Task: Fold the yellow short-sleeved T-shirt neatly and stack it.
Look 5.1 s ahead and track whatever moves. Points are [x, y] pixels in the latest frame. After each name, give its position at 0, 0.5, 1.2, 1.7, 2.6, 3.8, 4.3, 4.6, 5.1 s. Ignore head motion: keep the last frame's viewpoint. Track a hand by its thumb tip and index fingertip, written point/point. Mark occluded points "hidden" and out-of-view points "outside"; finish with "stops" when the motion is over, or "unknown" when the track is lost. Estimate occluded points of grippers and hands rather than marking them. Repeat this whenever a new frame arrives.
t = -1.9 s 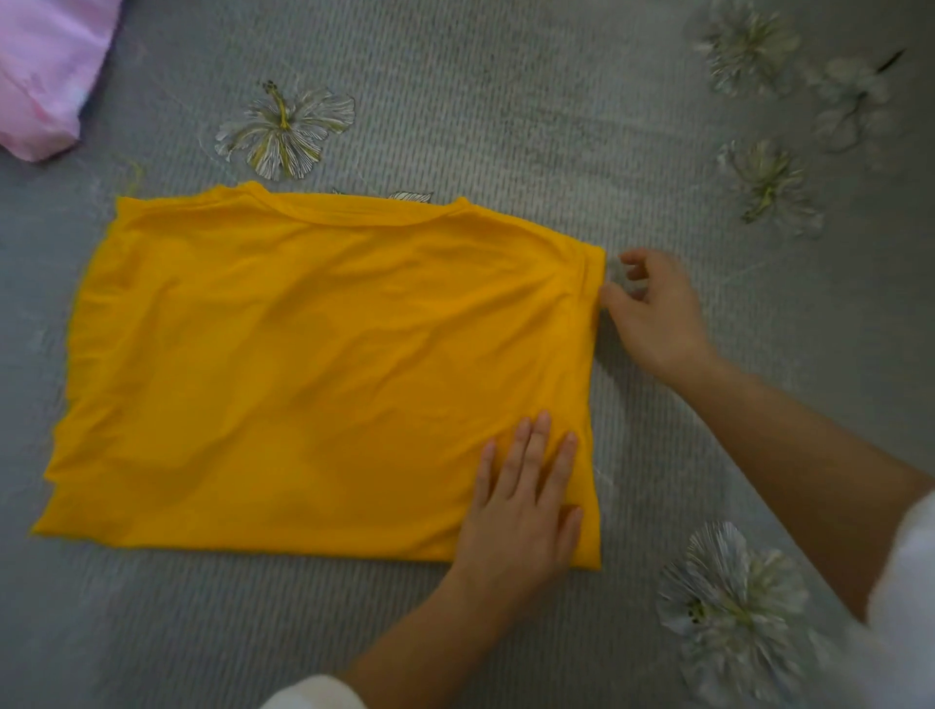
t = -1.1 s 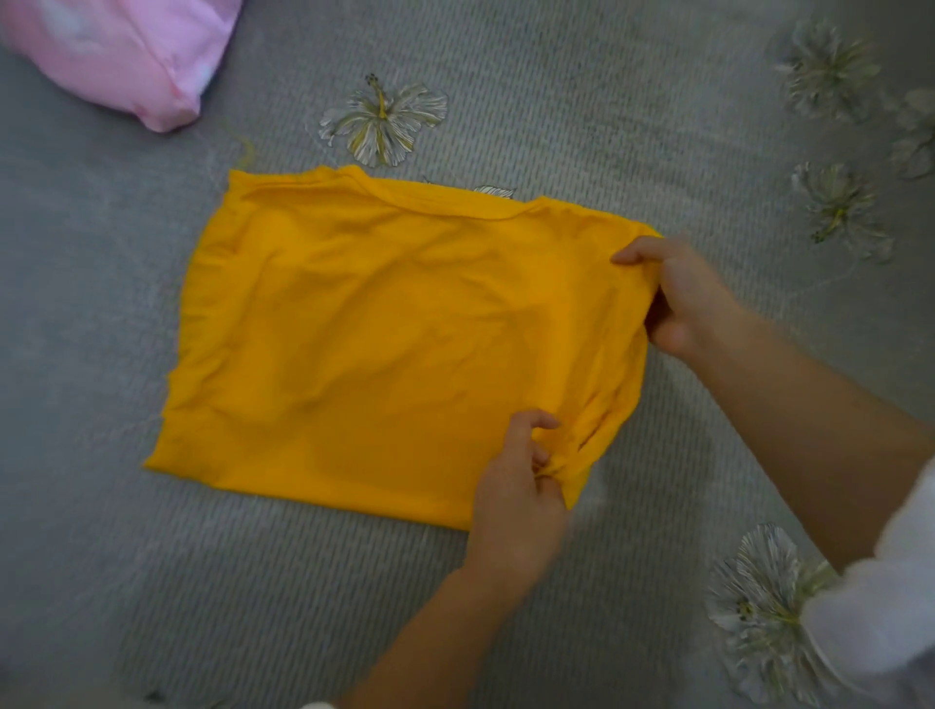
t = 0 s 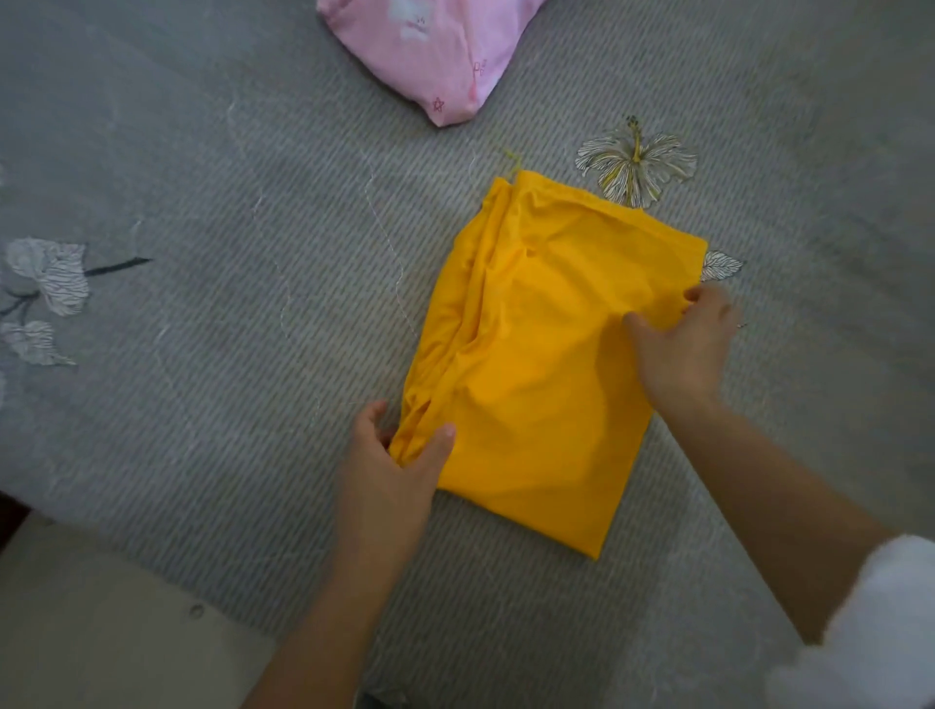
yellow T-shirt: [548, 363] [521, 459] [489, 483] [542, 552] hidden hidden hidden outside outside
left hand: [448, 420]/[388, 388] [361, 423]/[367, 404] [411, 406]/[371, 372] [482, 535]/[452, 546] unknown
right hand: [627, 316]/[679, 295] [613, 548]/[628, 576] [510, 370]/[504, 327] [699, 524]/[704, 501] unknown

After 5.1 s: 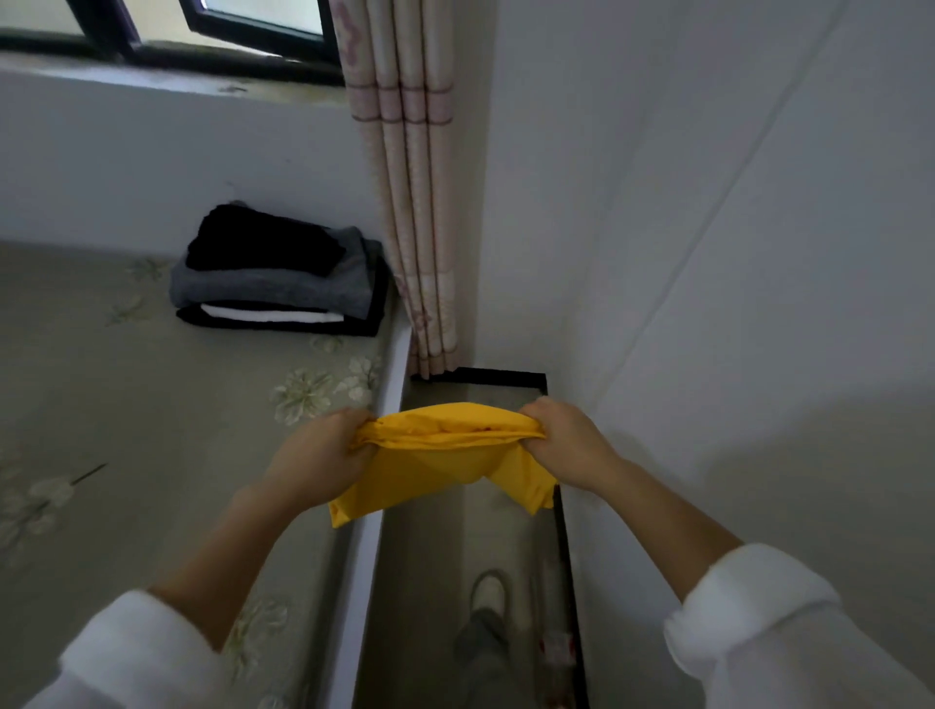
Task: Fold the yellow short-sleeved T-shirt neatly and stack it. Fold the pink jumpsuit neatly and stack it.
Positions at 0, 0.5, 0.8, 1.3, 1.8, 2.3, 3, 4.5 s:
yellow T-shirt: [443, 450] [386, 277] [312, 230] [234, 185] [268, 236] [267, 235] [267, 235] hidden
left hand: [376, 437]/[381, 425] [327, 278]/[330, 268] [252, 227]/[247, 220] [175, 148]/[185, 155] [231, 201]/[231, 189] [262, 224]/[254, 217] [265, 238]/[249, 239] unknown
right hand: [520, 432]/[523, 438] [438, 263]/[443, 269] [366, 218]/[375, 225] [285, 194]/[299, 195] [317, 210]/[321, 206] [301, 241]/[314, 235] [304, 236]/[312, 235] outside

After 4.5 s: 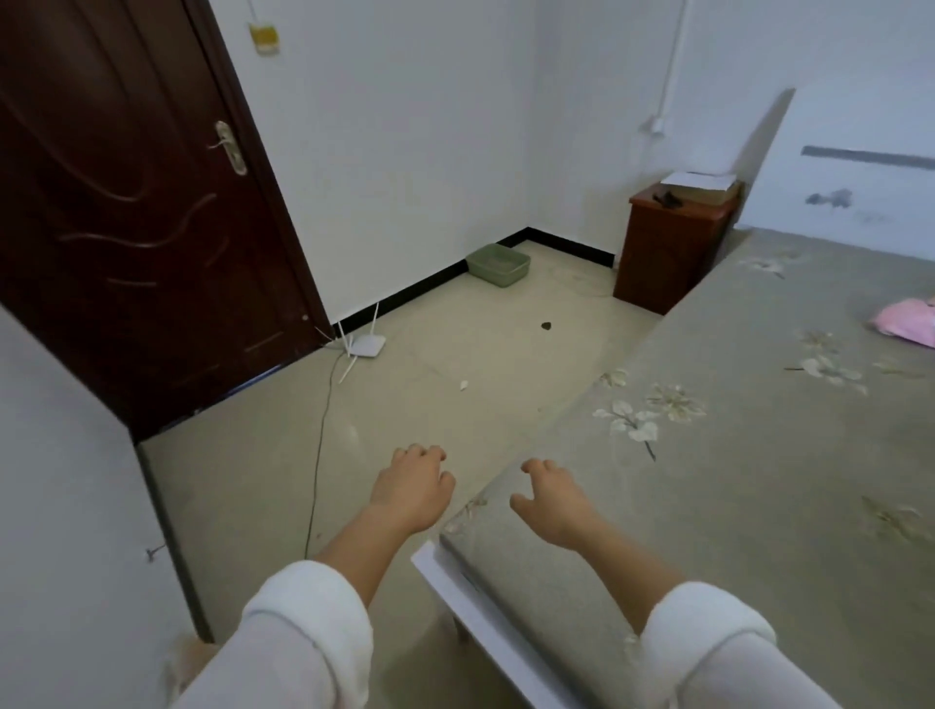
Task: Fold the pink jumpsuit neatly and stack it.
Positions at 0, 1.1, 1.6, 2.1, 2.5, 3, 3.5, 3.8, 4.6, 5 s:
pink hooded jumpsuit: [909, 320] [909, 320] [909, 320] [909, 320] [909, 320] [909, 320] [909, 320] outside [797, 354] [791, 355]
left hand: [445, 467]/[441, 449] [460, 246]/[468, 244] [576, 220]/[585, 221] [660, 199]/[665, 202] [724, 200]/[731, 203] [801, 242]/[802, 248] [824, 279]/[834, 284] [820, 281]/[833, 286] [808, 271]/[799, 279] [816, 262]/[809, 263]
right hand: [511, 491]/[526, 461] [484, 273]/[501, 269] [598, 244]/[618, 244] [676, 223]/[695, 227] [733, 216]/[753, 223] [825, 264]/[840, 276] [875, 310]/[923, 302] [884, 309]/[895, 316] [781, 283]/[780, 285] [761, 307]/[759, 314]

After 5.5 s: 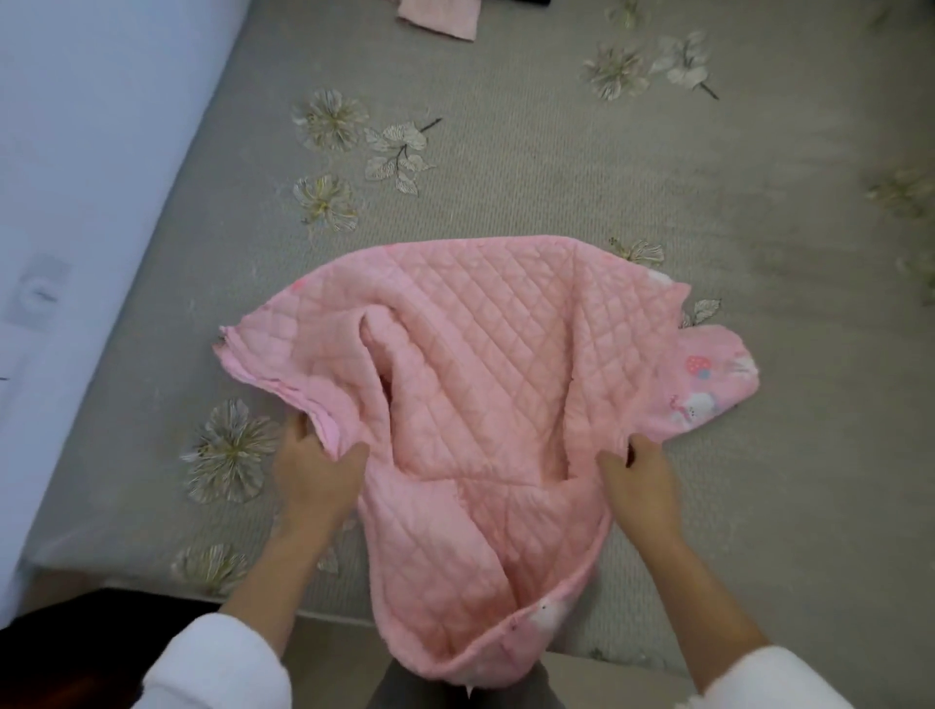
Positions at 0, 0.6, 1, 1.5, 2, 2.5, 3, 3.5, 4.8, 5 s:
pink hooded jumpsuit: [475, 417] [497, 381] [480, 390] [495, 395] [479, 391] [479, 383] [471, 382] stops
left hand: [362, 444]/[324, 409] [492, 448]/[484, 452] [322, 374]/[332, 377] [376, 339]/[385, 339] [353, 362]/[312, 336] [448, 325]/[421, 289] [465, 409]/[461, 384] [510, 430]/[461, 390] [482, 422]/[452, 382] [328, 421]/[292, 433]
right hand: [606, 459]/[612, 467] [505, 447]/[493, 443] [454, 382]/[464, 339] [471, 411]/[482, 359] [485, 359]/[494, 340] [496, 333]/[507, 340] [508, 440]/[514, 407] [650, 426]/[671, 428] [519, 382]/[528, 344] [495, 374]/[514, 336]

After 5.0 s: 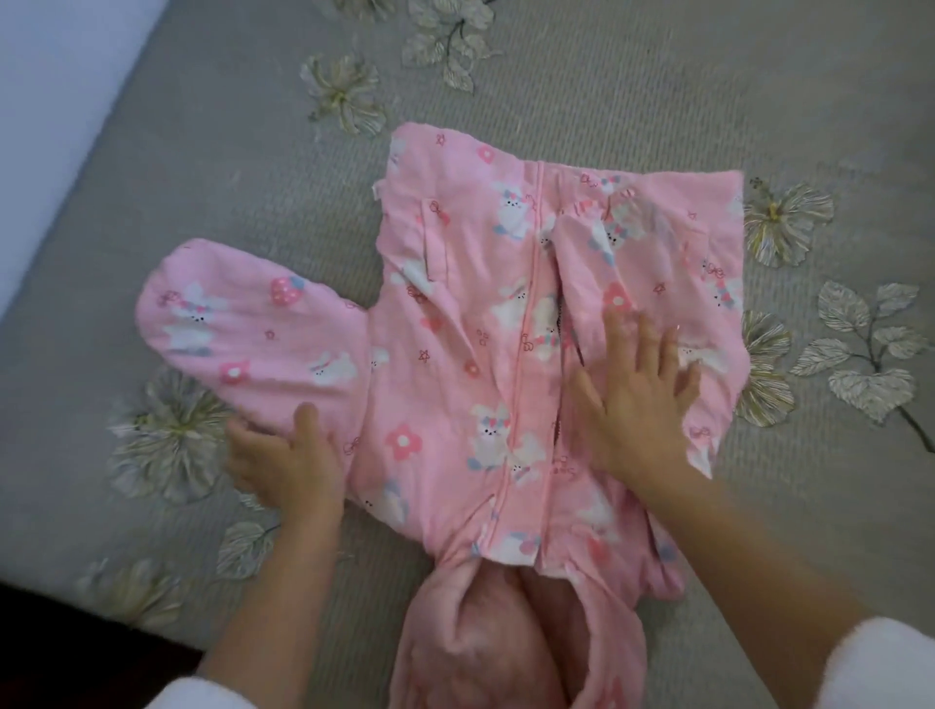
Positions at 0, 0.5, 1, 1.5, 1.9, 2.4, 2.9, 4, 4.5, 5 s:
pink hooded jumpsuit: [519, 373] [520, 364] [542, 382] [545, 418] [543, 421] [567, 361] [557, 321] [548, 325] [611, 496] [577, 453]
left hand: [310, 406]/[262, 414] [386, 294]/[360, 233] [516, 365]/[505, 304] [407, 629]/[392, 567] [493, 637]/[481, 633] [522, 545]/[454, 411] [525, 357]/[521, 285] [503, 378]/[499, 322] [490, 455]/[503, 484] [419, 383]/[419, 388]
right hand: [573, 364]/[605, 307] [528, 394]/[565, 322] [581, 385]/[590, 329] [634, 682]/[632, 602] [594, 708]/[544, 641] [647, 507]/[636, 527] [623, 332]/[638, 271] [573, 465]/[553, 410] [727, 562]/[681, 542] [680, 311]/[671, 279]

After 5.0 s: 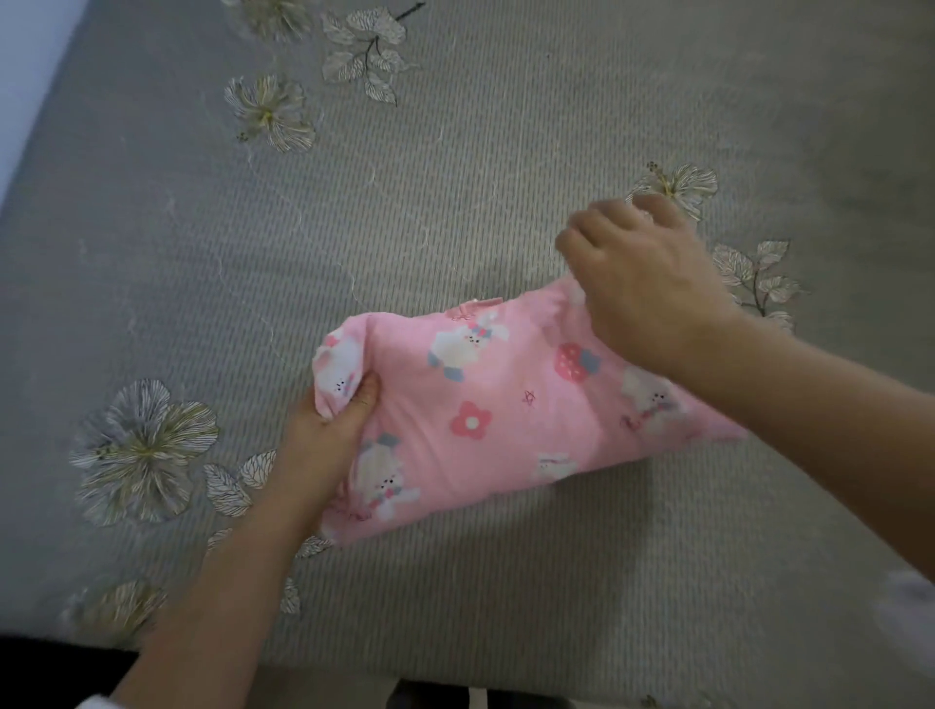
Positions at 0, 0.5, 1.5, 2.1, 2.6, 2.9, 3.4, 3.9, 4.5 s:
pink hooded jumpsuit: [519, 409] [518, 386] [512, 493] outside hidden hidden hidden hidden outside
left hand: [375, 369]/[376, 374] [455, 356]/[434, 301] [396, 451]/[367, 430] outside/[601, 551] unknown
right hand: [586, 279]/[577, 254] [558, 338]/[560, 285] [599, 439]/[617, 431] outside unknown

